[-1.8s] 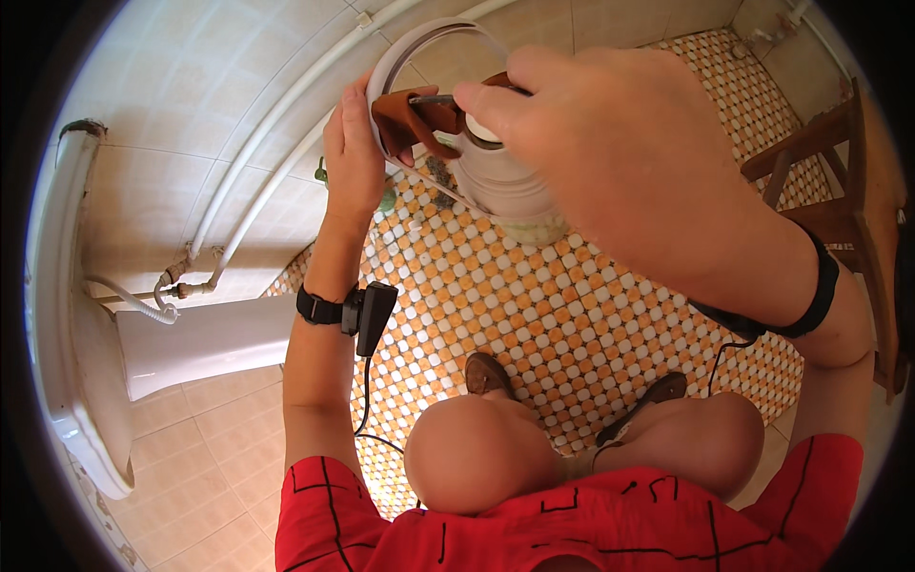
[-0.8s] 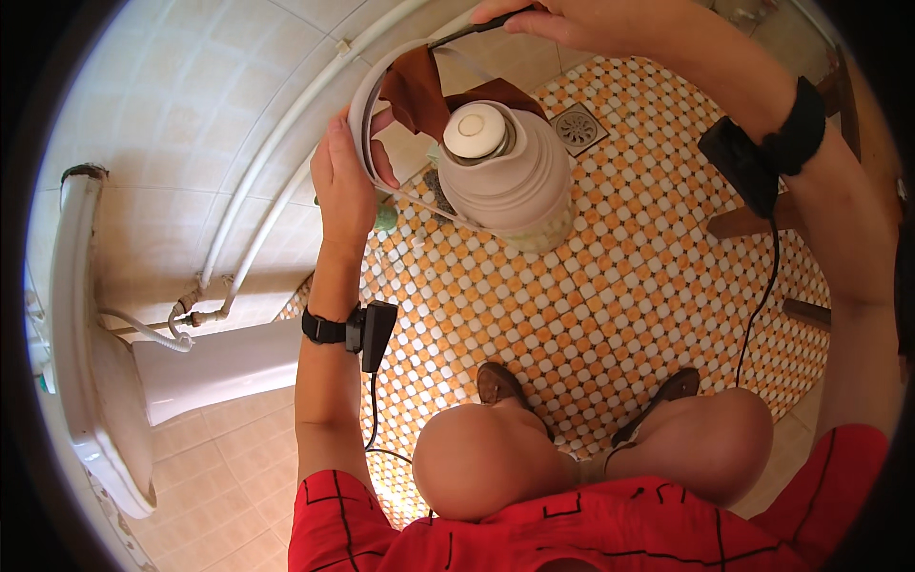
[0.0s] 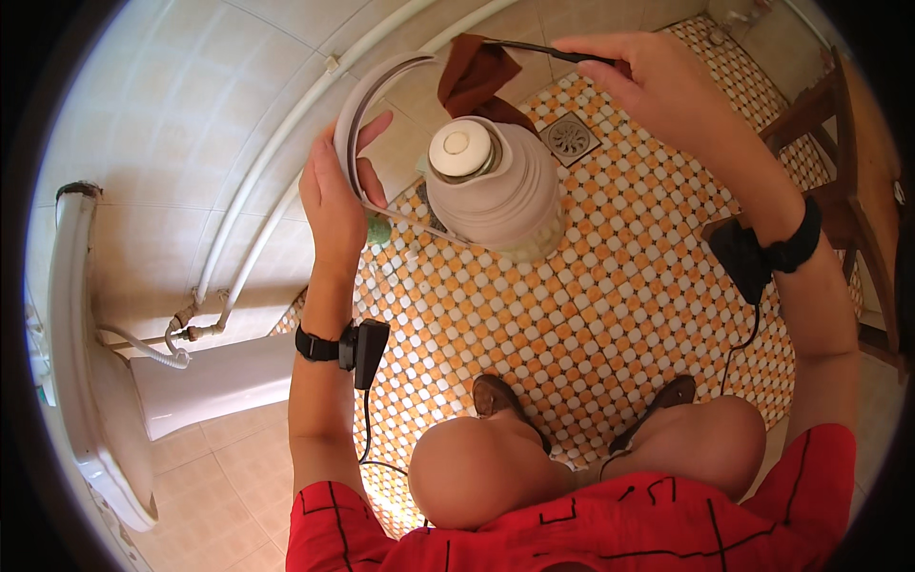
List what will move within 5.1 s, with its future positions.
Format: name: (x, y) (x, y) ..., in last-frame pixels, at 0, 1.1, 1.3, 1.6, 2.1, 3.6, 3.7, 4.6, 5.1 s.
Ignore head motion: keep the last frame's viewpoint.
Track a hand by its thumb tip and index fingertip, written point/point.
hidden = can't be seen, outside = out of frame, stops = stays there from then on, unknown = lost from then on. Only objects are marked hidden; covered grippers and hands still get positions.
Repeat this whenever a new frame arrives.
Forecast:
pale pink thermos flask with handle: (495, 186) (493, 183) (435, 205) (495, 162) (494, 184) (497, 183) (499, 182) (506, 179) (520, 182)
screwdriver with red and black handle: (565, 56) (443, 53) (371, 132) (454, 190) (489, 276) (604, 96) (604, 94) outside outside
brown cloth: (476, 79) (438, 87) (381, 86) (400, 137) (408, 199) (527, 84) (532, 81) (463, 54) (234, 154)
left hand: (319, 136)/(363, 112) (332, 130)/(369, 103) (331, 132)/(368, 107) (337, 130)/(381, 104) (326, 127)/(367, 105) (345, 131)/(362, 102) (344, 131)/(360, 103) (383, 167)/(394, 153) (400, 183)/(417, 173)
right hand: (587, 71)/(563, 48) (516, 101)/(544, 94) (456, 136)/(446, 109) (511, 244)/(471, 191) (549, 312)/(498, 272) (615, 114)/(603, 91) (615, 114)/(602, 89) (564, 0)/outside (210, 16)/outside

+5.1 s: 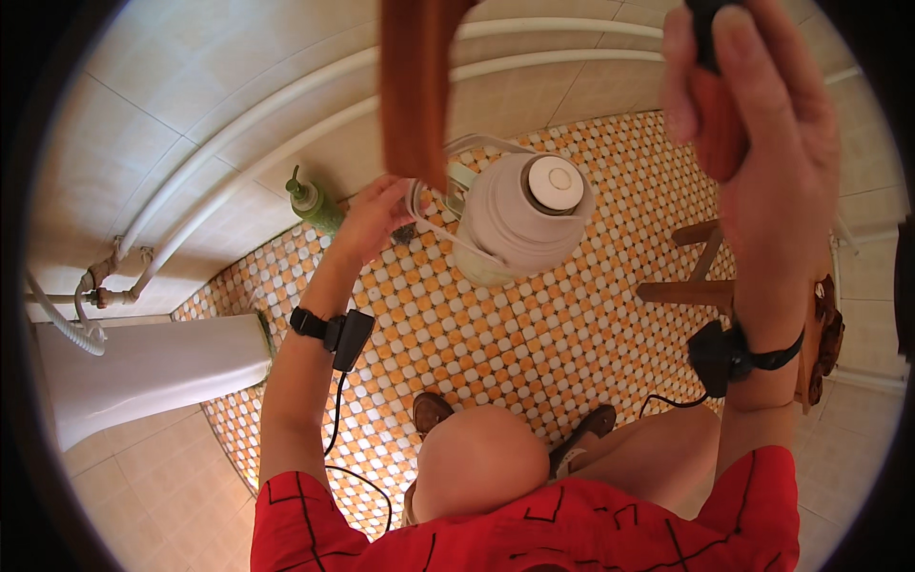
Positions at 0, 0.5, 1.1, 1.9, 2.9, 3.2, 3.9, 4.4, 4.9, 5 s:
pale pink thermos flask with handle: (520, 217) (523, 225) (505, 245) (526, 225) (475, 221) (471, 219) (494, 223) (478, 214) (535, 224) (568, 237)
screwdriver with red and black handle: (708, 36) (877, 204) (617, 234) (651, 121) (480, 64) (510, 68) (466, 61) (532, 103) (671, 156) (681, 167)
brown cloth: (417, 71) (607, 119) (452, 125) (620, 139) (499, 110) (516, 127) (498, 113) (518, 136) (620, 186) (632, 195)
left hand: (404, 182)/(414, 176) (421, 160)/(416, 113) (469, 115)/(471, 107) (561, 197)/(530, 112) (422, 123)/(412, 93) (416, 124)/(407, 94) (426, 131)/(415, 104) (408, 118)/(401, 96) (564, 202)/(548, 166) (605, 272)/(593, 232)
right hand: (726, 35)/outside (818, 159)/(781, 57) (618, 236)/(596, 194) (634, 129)/(629, 110) (501, 98)/(489, 79) (515, 108)/(501, 82) (489, 115)/(489, 96) (513, 147)/(526, 130) (640, 166)/(615, 155) (652, 171)/(624, 165)

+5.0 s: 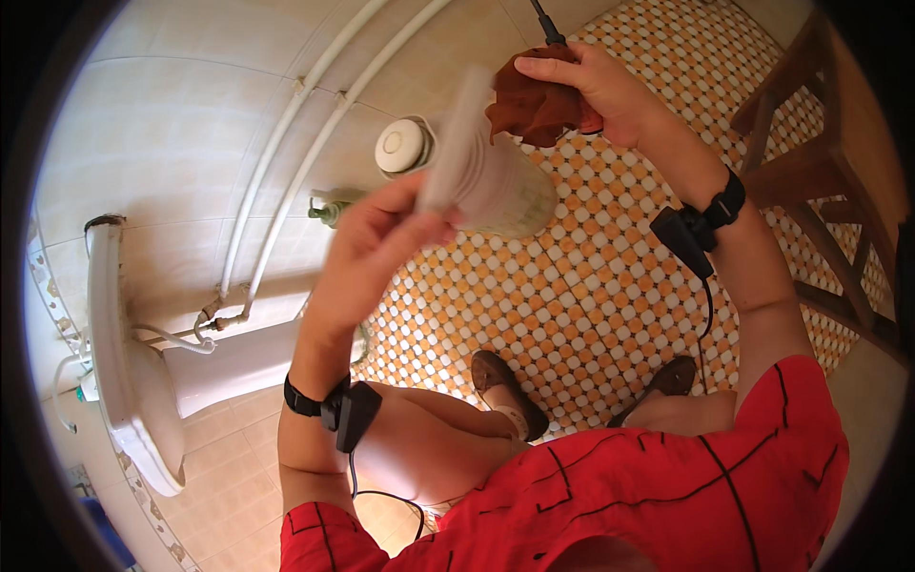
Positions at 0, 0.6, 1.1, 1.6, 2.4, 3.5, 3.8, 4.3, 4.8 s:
pale pink thermos flask with handle: (479, 179) (462, 171) (471, 176) stops
screwdriver with red and black handle: (550, 31) (587, 117) (628, 120) (621, 150) hidden hidden hidden hidden hidden
brown cloth: (538, 97) (596, 162) (619, 159) (598, 192) (639, 132) (647, 171) (611, 151) (761, 23) hidden
left hand: (438, 216)/(449, 173) (574, 222)/(559, 186) (555, 217)/(564, 196) (566, 206)/(577, 199) (618, 131)/(629, 117) (643, 148)/(646, 133) (596, 124)/(599, 105) outside unknown
right hand: (523, 60)/(522, 68) (574, 171)/(582, 145) (607, 160)/(617, 139) (585, 196)/(598, 169) unknown

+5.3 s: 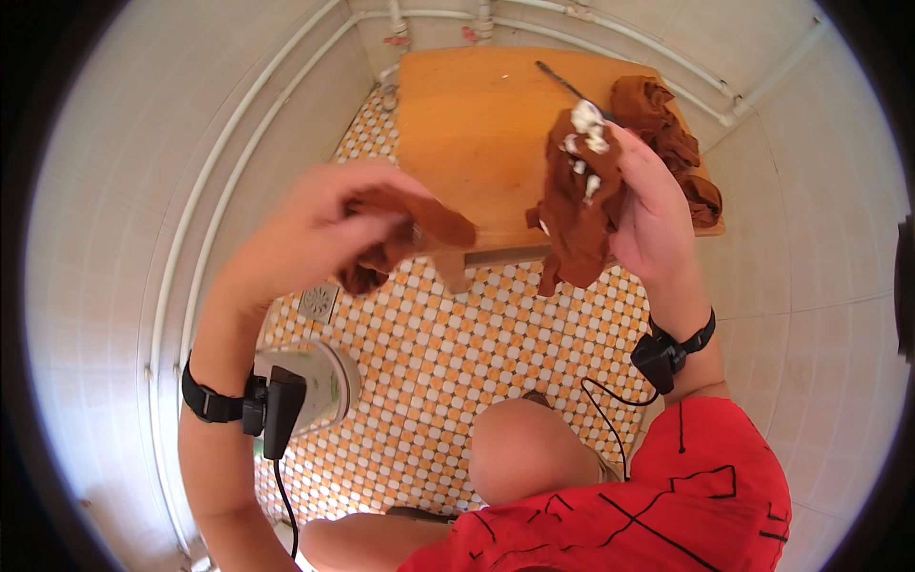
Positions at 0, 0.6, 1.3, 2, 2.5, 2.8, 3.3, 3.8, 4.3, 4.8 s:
pale pink thermos flask with handle: (303, 386) (303, 386) (303, 386) (278, 393) stops
brown cloth: (400, 233) (332, 350) (325, 314) (342, 371) (342, 374) (339, 354) (346, 361) (376, 289) (650, 72) (508, 115)
brown cloth with white paste: (579, 197) (508, 177) stops
left hand: (397, 253)/(430, 230) (307, 346)/(319, 320) (367, 387)/(373, 377) (347, 386)/(346, 374) (346, 390)/(347, 377) (348, 387)/(348, 376) (348, 388)/(349, 377) (378, 375)/(377, 365) (370, 275)/(358, 251) (549, 233)/(527, 181)
right hand: (625, 136)/(588, 118) (347, 341)/(315, 307) (330, 322)/(319, 309) (355, 369)/(339, 374) (357, 376)/(342, 378) (349, 355)/(334, 353) (352, 365)/(342, 357) (372, 280)/(360, 254) (639, 52)/(635, 26) (504, 111)/(481, 106)

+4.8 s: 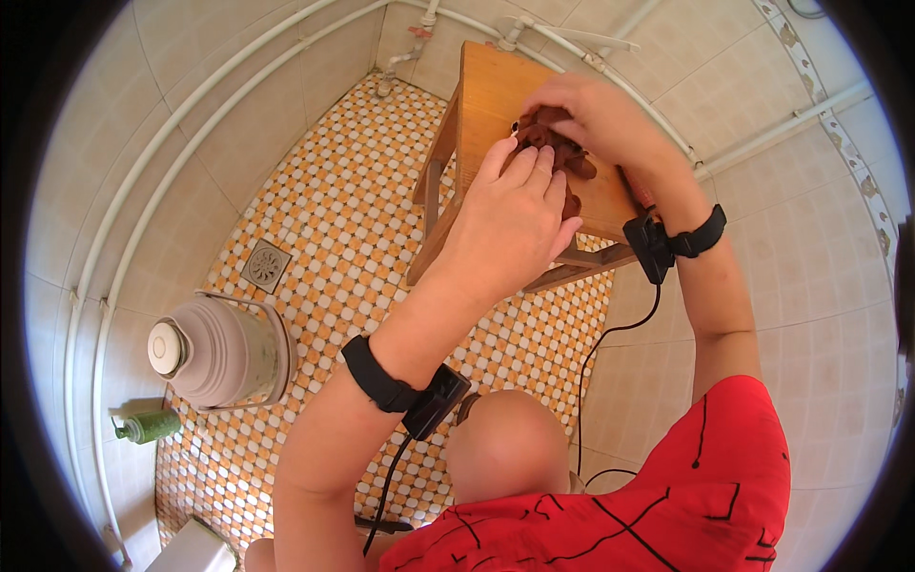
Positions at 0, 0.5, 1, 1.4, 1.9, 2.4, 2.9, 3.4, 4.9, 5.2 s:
brown cloth: (550, 120) (636, 97) (267, 276) (295, 336) (273, 397) (279, 419) (274, 414) (267, 410) (307, 365) (302, 369)
left hand: (569, 221)/(561, 175) (459, 340)/(485, 305) (369, 419)/(376, 403) (280, 416)/(271, 412) (250, 404)/(261, 407) (255, 410)/(269, 413) (248, 411)/(261, 417) (244, 410)/(256, 416) (248, 402)/(255, 402) (274, 400)/(286, 403)
right hand: (548, 116)/(531, 106) (662, 74)/(639, 59) (254, 264)/(247, 253) (292, 347)/(282, 335) (291, 401)/(280, 395) (293, 409)/(279, 408) (284, 412)/(278, 413) (276, 413)/(267, 409) (315, 361)/(303, 358) (312, 364)/(296, 361)

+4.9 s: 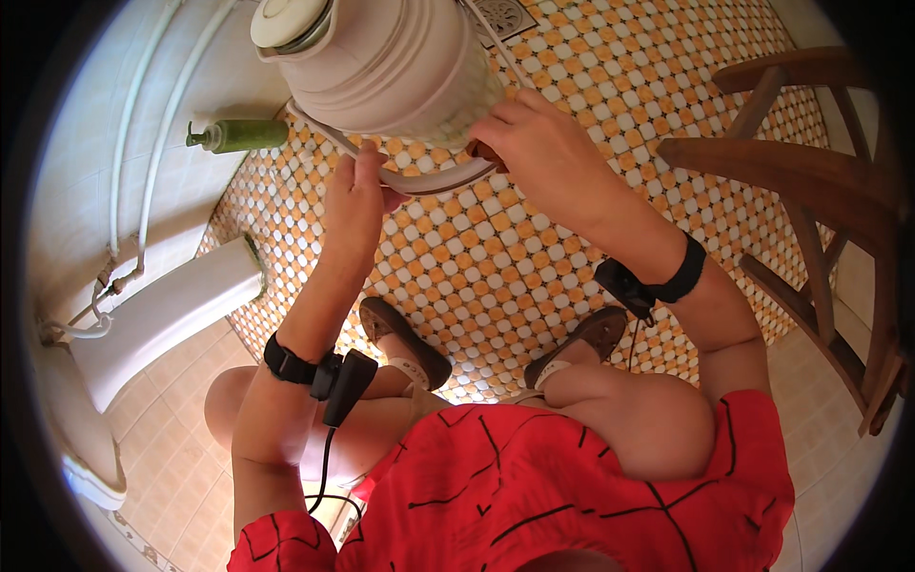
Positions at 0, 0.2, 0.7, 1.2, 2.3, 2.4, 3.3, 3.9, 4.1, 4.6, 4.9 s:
pale pink thermos flask with handle: (383, 60) (379, 59) (394, 48) (392, 52) (382, 60) (398, 49) (393, 60) (412, 48) (423, 41) (401, 48) (399, 54)
brown cloth: (486, 150) (476, 152) (423, 176) (419, 165) (461, 171) (410, 176) (532, 112) (493, 138) (468, 148) (464, 143) (489, 101)
left hand: (372, 152)/(385, 155) (411, 166)/(425, 176) (403, 155)/(425, 177) (399, 152)/(429, 175) (384, 152)/(416, 184) (386, 145)/(419, 178) (441, 153)/(461, 170) (457, 136)/(489, 145) (452, 135)/(485, 147) (449, 134)/(479, 145) (445, 136)/(473, 148)
right hand: (501, 152)/(487, 140) (494, 154)/(475, 138) (442, 178)/(436, 171) (438, 172)/(430, 172) (464, 164)/(470, 170) (427, 168)/(428, 171) (547, 114)/(520, 91) (514, 138)/(503, 129) (480, 150)/(470, 138) (486, 144)/(477, 134) (503, 129)/(491, 124)

